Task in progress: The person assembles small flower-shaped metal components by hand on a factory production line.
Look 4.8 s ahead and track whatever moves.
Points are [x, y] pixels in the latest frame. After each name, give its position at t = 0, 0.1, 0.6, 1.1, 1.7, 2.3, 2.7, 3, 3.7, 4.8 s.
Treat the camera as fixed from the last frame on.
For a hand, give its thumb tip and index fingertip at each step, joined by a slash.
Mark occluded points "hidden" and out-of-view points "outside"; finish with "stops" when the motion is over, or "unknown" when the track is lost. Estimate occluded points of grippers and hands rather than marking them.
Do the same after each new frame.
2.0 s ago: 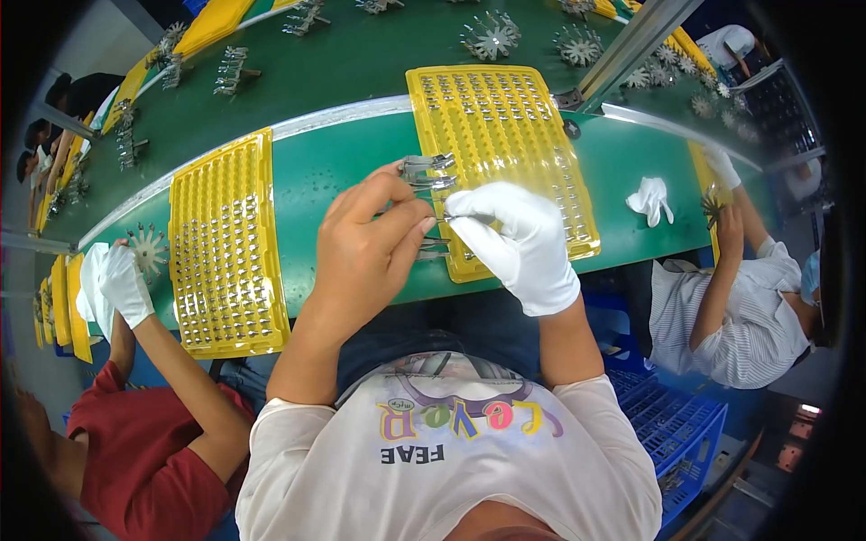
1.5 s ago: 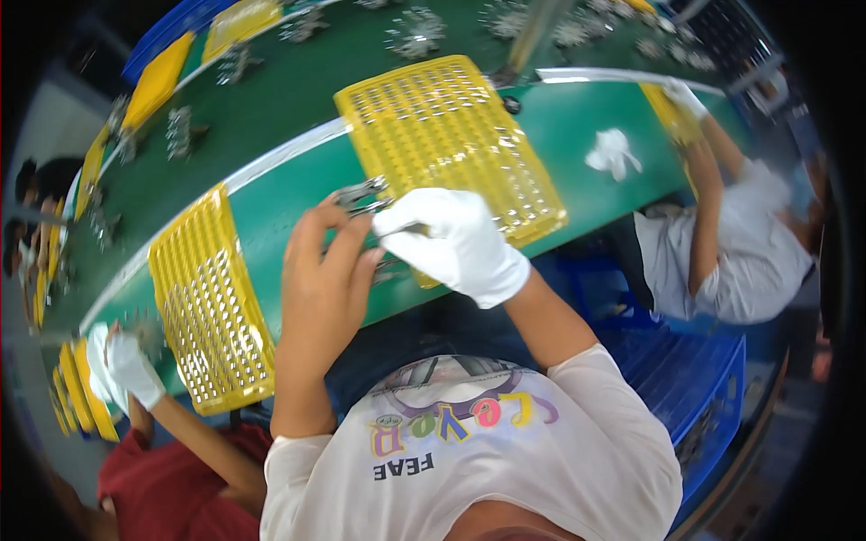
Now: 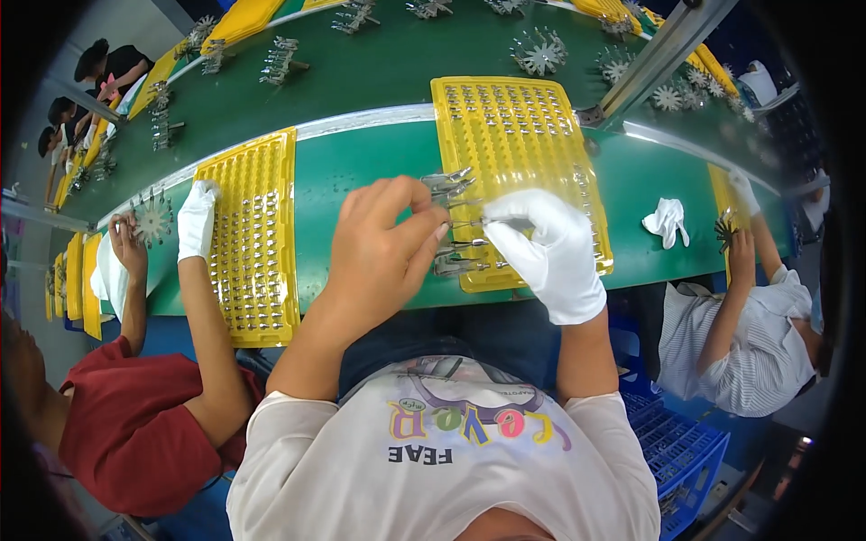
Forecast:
flower-shaped metal fixture with prongs: [436, 223] [436, 225] [442, 221] [425, 221] [409, 212] [434, 220] [439, 225] [442, 216] [443, 215] [405, 224]
left hand: [438, 231]/[442, 217] [440, 234]/[444, 221] [440, 241]/[443, 218] [418, 235]/[421, 227] [402, 215]/[403, 206] [431, 226]/[439, 218] [435, 234]/[440, 226] [440, 232]/[445, 221] [440, 251]/[441, 238] [404, 216]/[408, 203]
right hand: [494, 226]/[497, 216] [483, 228]/[484, 216] [467, 232]/[467, 220] [583, 176]/[584, 161] [576, 167]/[579, 162] [484, 226]/[485, 211] [471, 232]/[472, 220] [468, 233]/[463, 220] [475, 229]/[475, 211] [587, 169]/[591, 162]

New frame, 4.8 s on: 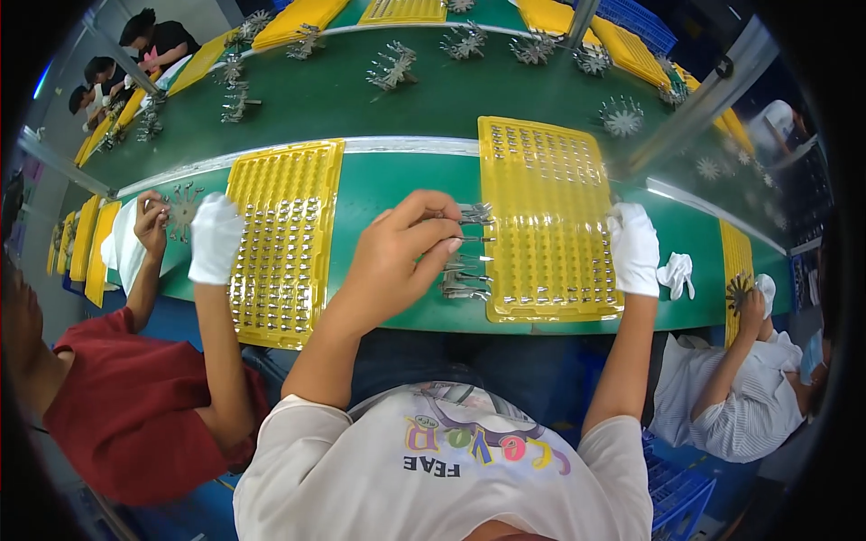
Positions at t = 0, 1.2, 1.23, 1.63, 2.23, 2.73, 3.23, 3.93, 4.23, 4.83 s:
flower-shaped metal fixture with prongs: [452, 250] [474, 259] [476, 259] [458, 263] [474, 263] [462, 258] [462, 268] [471, 270] [475, 267] [470, 288]
left hand: [452, 243]/[458, 232] [465, 285]/[482, 258] [464, 290]/[482, 264] [453, 270]/[458, 257] [466, 259]/[473, 247] [461, 261]/[463, 250] [457, 271]/[463, 262] [468, 272]/[474, 265] [472, 275]/[476, 262] [450, 291]/[457, 279]
right hand: [611, 220]/[615, 214] [498, 259]/[501, 249] [499, 262]/[502, 251] [612, 236]/[613, 229] [554, 256]/[556, 246] [502, 262]/[499, 249] [496, 268]/[494, 255] [497, 272]/[497, 265] [496, 268]/[497, 257] [599, 235]/[601, 222]

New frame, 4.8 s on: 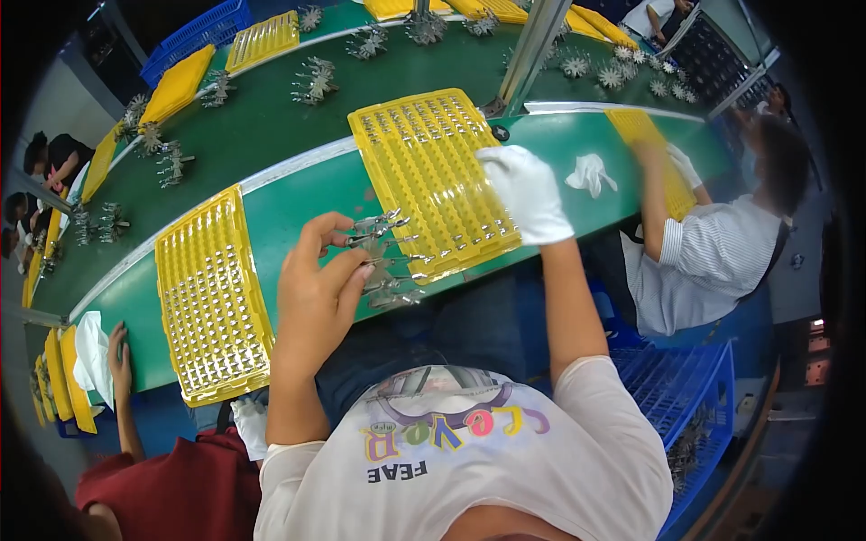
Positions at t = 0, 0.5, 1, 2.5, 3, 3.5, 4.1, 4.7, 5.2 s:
flower-shaped metal fixture with prongs: [377, 261] [337, 192] [355, 159] [422, 180] [391, 153] [327, 165] [310, 139] [271, 84] [297, 78]
left hand: [362, 271]/[363, 258] [344, 247]/[348, 231] [362, 231]/[361, 222] [373, 263]/[375, 243] [338, 235]/[336, 222] [350, 236]/[352, 222] [314, 217]/[309, 208] [275, 105]/[279, 103] [298, 107]/[295, 103]
right hand: [487, 168]/[484, 156] [512, 173]/[511, 167] [405, 211]/[405, 202] [398, 227]/[396, 223] [516, 181]/[520, 182] [475, 194]/[477, 188] [482, 198]/[483, 189] [484, 214]/[487, 208] [475, 216]/[475, 211]

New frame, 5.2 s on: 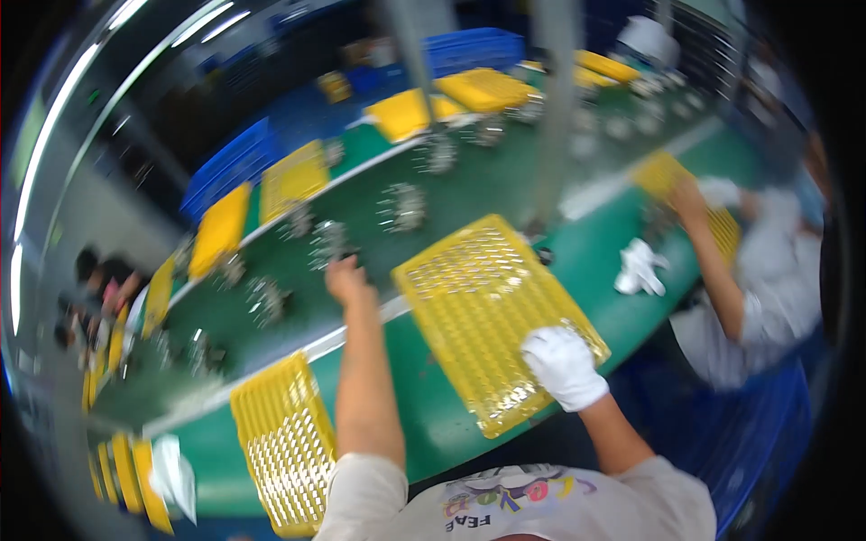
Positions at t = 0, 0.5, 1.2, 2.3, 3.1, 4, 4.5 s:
flower-shaped metal fixture with prongs: [329, 245] [368, 253] stops
flower-shaped metal fixture with prongs: hidden hidden hidden [726, 511] hidden [460, 401] [394, 398]
left hand: [339, 259]/[335, 254] [367, 268]/[361, 259] [369, 264]/[364, 253] [344, 249]/[347, 249] [381, 266]/[380, 262] [430, 418]/[420, 392] [374, 416]/[369, 410]
right hand: [531, 354]/[530, 350] [609, 350]/[612, 333] unknown

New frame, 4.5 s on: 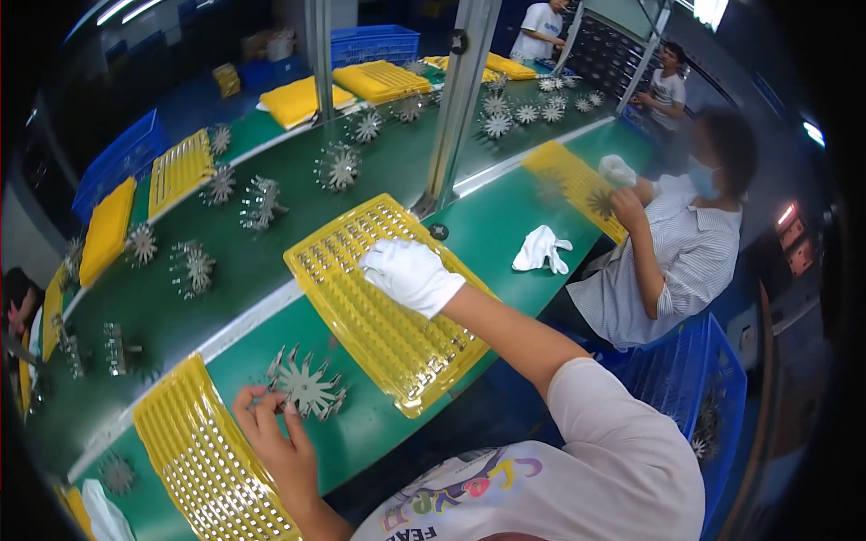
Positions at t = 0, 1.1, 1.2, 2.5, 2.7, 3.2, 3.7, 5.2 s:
flower-shaped metal fixture with prongs: [306, 385] [323, 389] [328, 391] [346, 393] [343, 397] [335, 386] [332, 396] [367, 398]
left hand: [287, 408]/[281, 401] [308, 388]/[304, 380] [312, 391]/[308, 382] [341, 398]/[338, 388] [348, 409]/[339, 404] [337, 423]/[329, 414] [322, 414]/[317, 404] [375, 425]/[371, 407]
right hand: [366, 281]/[367, 272] [371, 365]/[368, 355] [371, 373]/[367, 362] [356, 387]/[351, 385] [355, 391]/[347, 387] [398, 346]/[385, 334] [429, 318]/[433, 314] [381, 393]/[374, 380]

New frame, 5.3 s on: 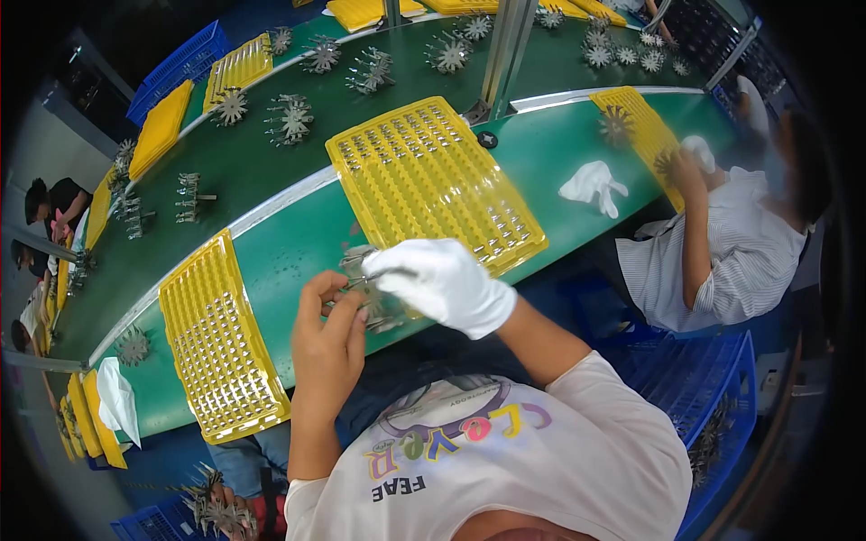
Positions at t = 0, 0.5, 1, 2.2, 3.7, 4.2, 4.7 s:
flower-shaped metal fixture with prongs: [367, 288] [348, 286] [354, 288] [373, 276] [352, 290] [363, 279] [354, 284]
left hand: [362, 313]/[362, 299] [335, 292]/[334, 282] [348, 295]/[349, 277] [372, 306]/[368, 287] [360, 297]/[362, 282] [370, 300]/[358, 278] [338, 292]/[335, 282]
right hand: [386, 285]/[377, 267] [500, 208]/[504, 206] [428, 253]/[426, 247] [384, 272]/[380, 262] [395, 276]/[388, 267] [387, 275]/[383, 263] [511, 198]/[511, 194]

